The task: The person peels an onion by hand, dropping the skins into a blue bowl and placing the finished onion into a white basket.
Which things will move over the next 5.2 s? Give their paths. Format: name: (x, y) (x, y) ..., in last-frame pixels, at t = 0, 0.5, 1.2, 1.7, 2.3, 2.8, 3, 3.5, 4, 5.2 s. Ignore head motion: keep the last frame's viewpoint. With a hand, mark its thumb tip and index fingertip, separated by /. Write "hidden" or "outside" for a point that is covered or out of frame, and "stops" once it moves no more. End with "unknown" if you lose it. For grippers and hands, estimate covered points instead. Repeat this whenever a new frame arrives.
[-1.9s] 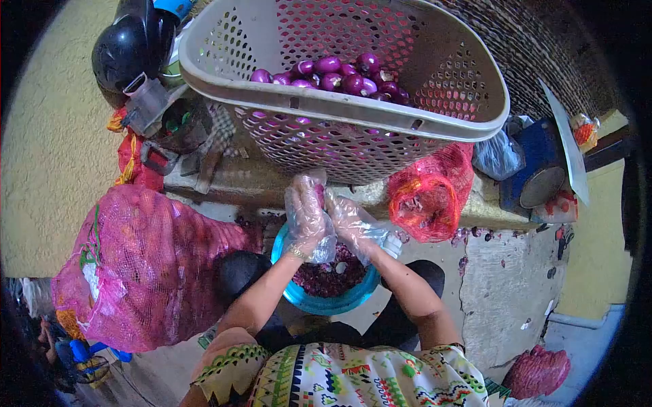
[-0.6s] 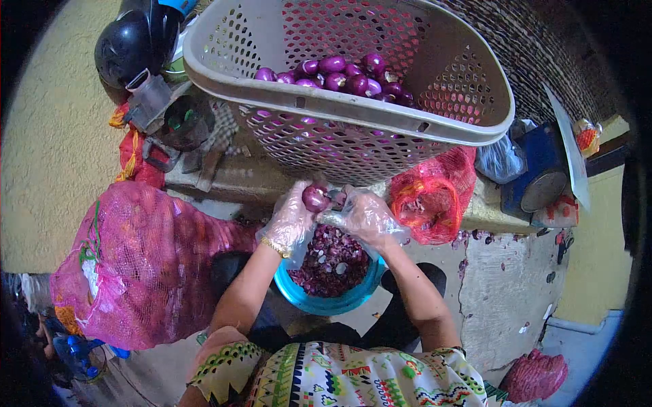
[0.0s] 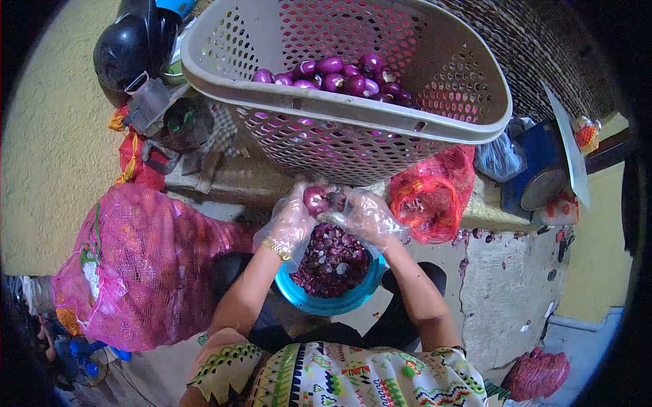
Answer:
red onion: (315, 199) (315, 201) (318, 202) (318, 199) (312, 198) (313, 203) (312, 201) (318, 196) (319, 190) (296, 191)
left hand: (305, 183)/(320, 184) (307, 185)/(315, 186) (311, 181)/(322, 186) (308, 182)/(319, 183) (296, 183)/(314, 183) (301, 183)/(310, 187) (296, 181)/(311, 185) (300, 181)/(322, 184) (317, 185)/(324, 179) (270, 168)/(293, 173)
right hand: (326, 218)/(340, 197) (321, 223)/(338, 198) (321, 224)/(344, 202) (321, 221)/(340, 209) (317, 210)/(329, 214) (320, 214)/(341, 215) (316, 206)/(324, 214) (322, 202)/(331, 215) (330, 192)/(318, 197) (327, 244)/(354, 236)

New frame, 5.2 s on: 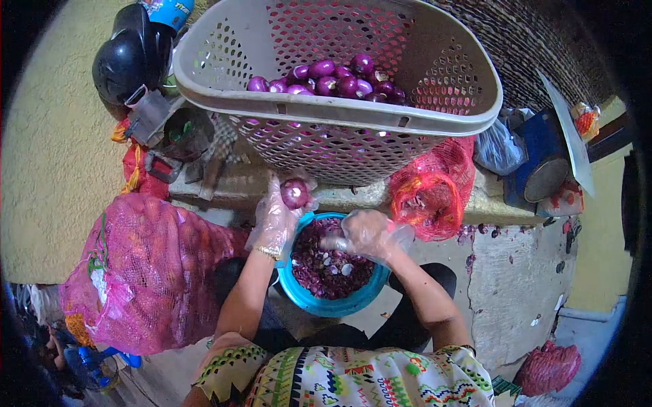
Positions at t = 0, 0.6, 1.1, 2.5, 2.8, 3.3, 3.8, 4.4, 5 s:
red onion: (294, 193) (301, 194) (301, 200) (340, 215) (333, 210) (339, 214) (340, 217) (339, 217) (335, 208)
small paring knife: hidden hidden hidden (364, 212) (359, 213) (359, 215) (359, 215) (357, 219) (351, 213)
left hand: (268, 172)/(291, 176) (285, 172)/(304, 178) (281, 170)/(312, 180) (335, 186)/(357, 191) (322, 178)/(342, 188) (335, 185)/(349, 193) (337, 187)/(353, 196) (336, 190)/(351, 198) (320, 185)/(340, 190)
right hand: (327, 244)/(354, 235) (337, 229)/(346, 218) (339, 249)/(360, 225) (350, 239)/(366, 206) (346, 237)/(367, 212) (343, 241)/(368, 215) (346, 242)/(361, 207) (341, 243)/(361, 211) (338, 226)/(354, 221)

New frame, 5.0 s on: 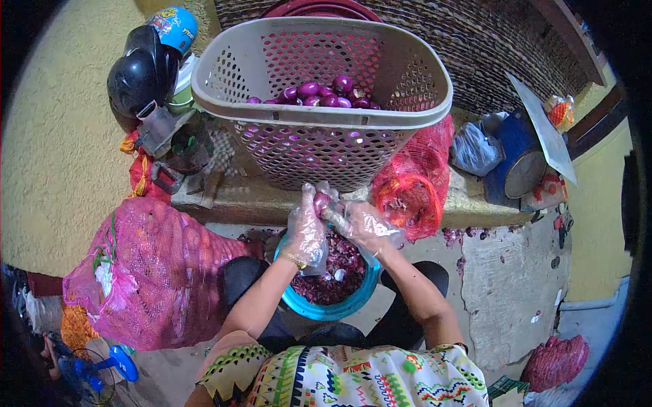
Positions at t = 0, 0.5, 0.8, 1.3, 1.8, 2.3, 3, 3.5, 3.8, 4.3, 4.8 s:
red onion: (321, 203) (316, 200) (298, 197) (298, 200) (311, 196) (318, 202) (319, 202) (313, 203) (312, 199) (311, 195) (307, 203)
small paring knife: (335, 208) hidden hidden hidden (335, 203) (339, 195) (334, 198) (335, 200) (335, 201) (334, 198) (329, 204)
left hand: (308, 183)/(325, 189) (299, 187)/(318, 191) (287, 186)/(287, 182) (283, 180)/(299, 183) (296, 181)/(311, 183) (308, 185)/(318, 188) (308, 184)/(326, 188) (306, 188)/(314, 186) (312, 196)/(317, 182) (317, 210)/(319, 181) (318, 226)/(319, 192)
right hand: (324, 217)/(339, 216) (325, 209)/(322, 223) (322, 211)/(324, 224) (322, 246)/(344, 237) (320, 220)/(334, 205) (328, 200)/(341, 199) (321, 213)/(342, 202) (324, 214)/(338, 197) (324, 214)/(339, 197) (321, 212)/(334, 195) (323, 217)/(333, 204)

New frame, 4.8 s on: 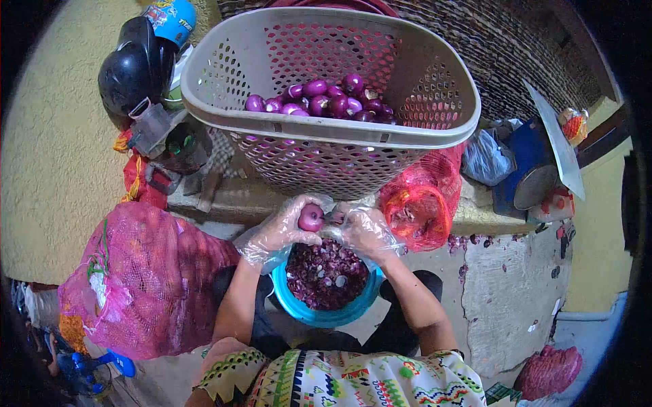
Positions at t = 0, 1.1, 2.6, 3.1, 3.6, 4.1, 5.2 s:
red onion: (311, 218) (313, 219) (302, 226) (307, 254) (305, 286) (310, 296) (329, 235)
small paring knife: (335, 218) (334, 219) (330, 229) (332, 248) (348, 283) (359, 316) (353, 239)
left hand: (322, 243)/(324, 206) (322, 243)/(327, 208) (293, 245)/(300, 201) (282, 277)/(310, 219) (284, 306)/(299, 250) (321, 320)/(311, 270) (342, 256)/(337, 216)
right hand: (328, 232)/(339, 217) (325, 235)/(341, 216) (307, 245)/(333, 229) (307, 264)/(339, 252) (332, 298)/(356, 284) (341, 332)/(360, 303) (343, 252)/(360, 237)

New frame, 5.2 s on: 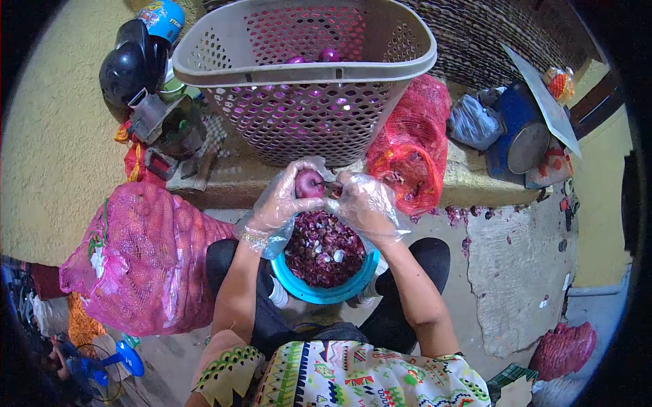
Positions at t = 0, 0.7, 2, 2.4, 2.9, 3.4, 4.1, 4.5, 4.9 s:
red onion: (309, 184) (311, 182) (315, 165) (312, 165) (309, 163) (307, 183) (305, 185) (305, 188) (304, 191)
small paring knife: (332, 186) (334, 185) (340, 171) (335, 173) (332, 173) (336, 183) (328, 184) (328, 189) (325, 190)
left hand: (324, 204)/(316, 167) (326, 202)/(314, 163) (323, 178)/(319, 147) (315, 172)/(323, 152) (296, 163)/(325, 147) (320, 201)/(313, 163) (310, 209)/(313, 165) (311, 213)/(316, 168) (309, 217)/(316, 171)
right hand: (323, 200)/(340, 185) (328, 199)/(341, 187) (324, 184)/(352, 176) (317, 182)/(336, 161) (313, 188)/(337, 170) (321, 205)/(343, 186) (316, 207)/(337, 186) (316, 203)/(336, 195) (315, 209)/(335, 196)

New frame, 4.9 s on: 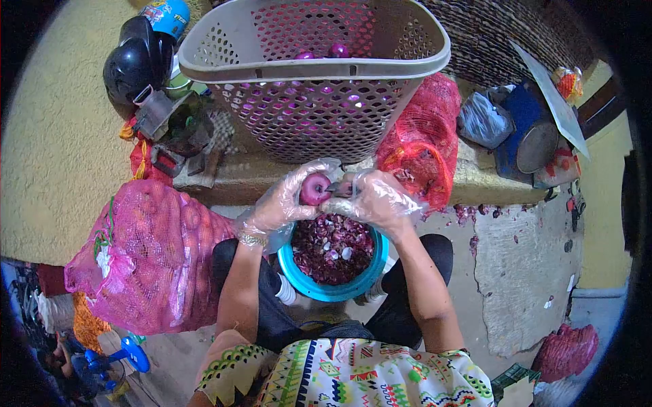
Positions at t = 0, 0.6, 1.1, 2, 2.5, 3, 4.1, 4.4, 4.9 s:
red onion: (315, 189) (315, 188) (312, 189) (312, 192) (310, 194) (313, 184) (312, 176) (313, 177) (313, 167)
small paring knife: (337, 188) (339, 188) (336, 189) (334, 191) (336, 195) (339, 187) (333, 176) (334, 177) (333, 172)
left hand: (320, 216)/(327, 169) (320, 215)/(326, 167) (320, 216)/(326, 166) (318, 220)/(325, 170) (319, 220)/(325, 169) (323, 185)/(330, 169) (294, 142)/(321, 158) (293, 143)/(321, 159) (289, 147)/(310, 148)
right hand: (326, 208)/(347, 195) (325, 209)/(347, 192) (324, 208)/(345, 193) (322, 211)/(341, 194) (321, 208)/(340, 207) (322, 208)/(341, 188) (323, 198)/(334, 169) (322, 200)/(342, 174) (317, 190)/(340, 173)

